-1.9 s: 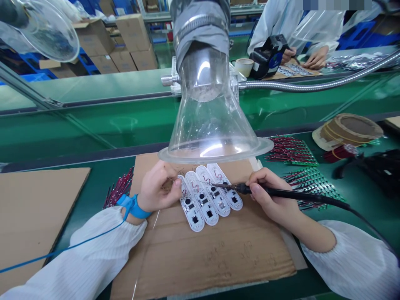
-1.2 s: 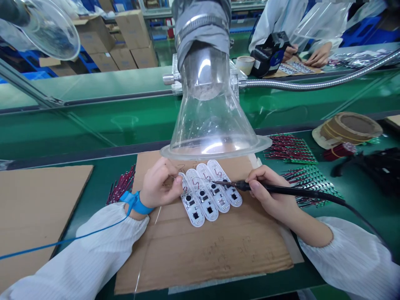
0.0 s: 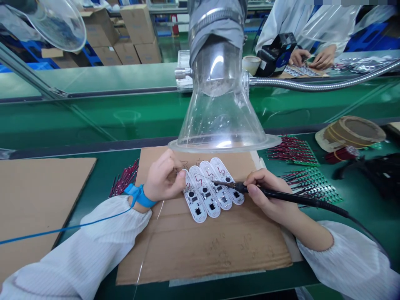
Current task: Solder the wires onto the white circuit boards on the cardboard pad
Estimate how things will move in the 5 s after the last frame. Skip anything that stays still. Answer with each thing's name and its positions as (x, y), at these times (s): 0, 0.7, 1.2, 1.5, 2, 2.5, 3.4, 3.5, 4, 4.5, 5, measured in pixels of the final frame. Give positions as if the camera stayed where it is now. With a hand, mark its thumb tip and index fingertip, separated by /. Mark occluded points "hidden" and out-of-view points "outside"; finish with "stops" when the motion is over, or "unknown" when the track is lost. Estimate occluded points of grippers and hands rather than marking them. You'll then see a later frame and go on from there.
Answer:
black soldering iron: (260, 191) (254, 194) (251, 195) (252, 195) (247, 196) (247, 198) (238, 193) (239, 193) (236, 194) (238, 194) (233, 196)
thin silver solder wire: (161, 209) (156, 210) (157, 210) (157, 210) (156, 210) (156, 210) (134, 224) (134, 223) (135, 225) stops
left hand: (183, 170)/(181, 175) (179, 168)/(174, 175) (181, 170)/(177, 177) (179, 169)/(174, 176) (180, 171)/(177, 178) (180, 165)/(174, 172) (161, 179)/(157, 185) (163, 181)/(158, 185) (168, 184)/(166, 185) (164, 184)/(162, 187) (167, 186)/(165, 189)
right hand: (244, 184)/(245, 189) (242, 185)/(241, 191) (239, 187)/(239, 192) (241, 188)/(240, 191) (233, 191)/(234, 193) (233, 194)/(234, 195) (228, 185)/(229, 188) (228, 186)/(229, 189) (224, 190)/(226, 191) (227, 186)/(228, 190) (219, 192)/(221, 194)

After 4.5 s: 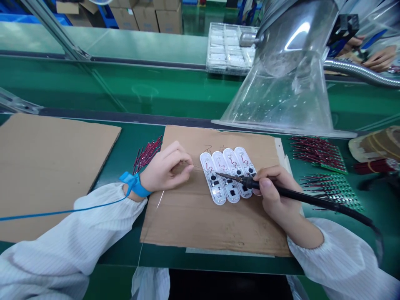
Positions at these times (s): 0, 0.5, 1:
black soldering iron: (267, 187) (259, 188) (265, 188)
right hand: (258, 178)/(254, 182) (244, 182)/(245, 184) (251, 182)/(250, 182)

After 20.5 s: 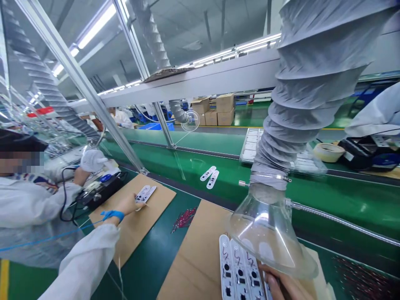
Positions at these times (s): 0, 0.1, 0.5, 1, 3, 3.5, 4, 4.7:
thin silver solder wire: (119, 265) hidden hidden hidden (177, 265) stops
white oval circuit board: (208, 173) (208, 173) (204, 171) (203, 174) (212, 261) stops
white oval circuit board: (212, 179) (212, 179) (207, 176) (204, 180) (225, 266) stops
left hand: (146, 198)/(141, 197) (151, 191)/(147, 189) (205, 179)/(200, 175) (205, 184)/(198, 187) (209, 238)/(208, 243) (205, 242)/(199, 245) (206, 244)/(202, 249) (206, 242)/(202, 249)

